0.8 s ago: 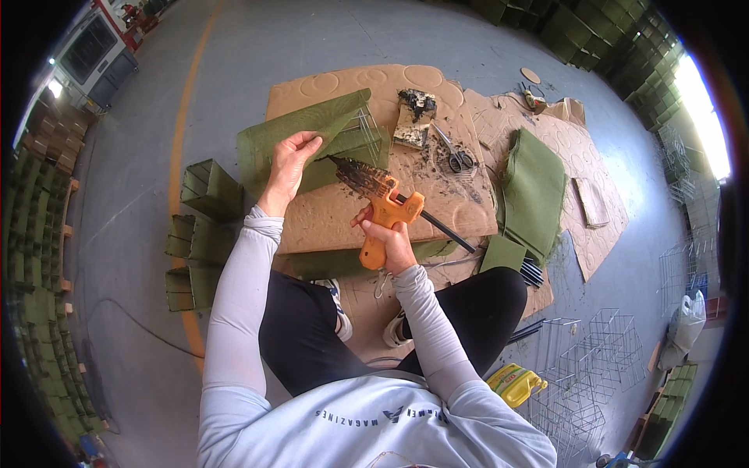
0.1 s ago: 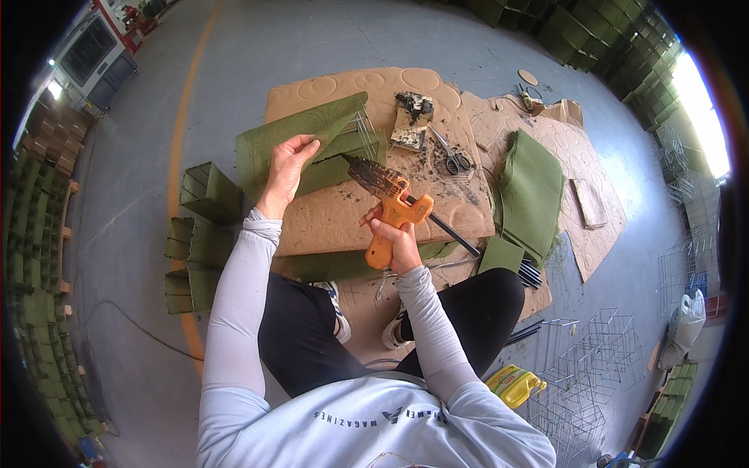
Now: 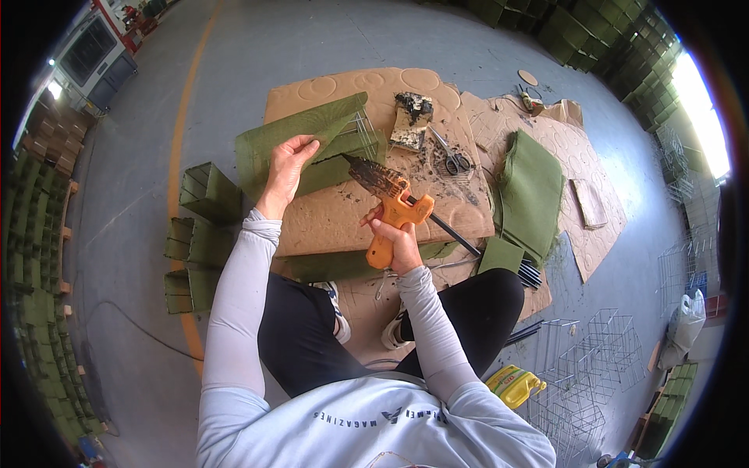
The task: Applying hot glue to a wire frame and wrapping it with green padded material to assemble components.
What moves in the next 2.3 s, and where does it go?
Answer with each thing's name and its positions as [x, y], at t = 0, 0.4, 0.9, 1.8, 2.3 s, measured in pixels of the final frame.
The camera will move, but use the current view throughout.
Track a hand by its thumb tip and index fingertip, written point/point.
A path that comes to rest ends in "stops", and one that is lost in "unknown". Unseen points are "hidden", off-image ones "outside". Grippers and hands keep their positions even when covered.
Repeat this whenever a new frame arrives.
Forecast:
orange hot glue gun: [394, 204] [401, 202] [410, 202] [422, 200] [407, 202]
right hand: [375, 223]/[378, 209] [381, 221]/[384, 208] [389, 219]/[393, 207] [402, 215]/[405, 204] [387, 220]/[390, 207]

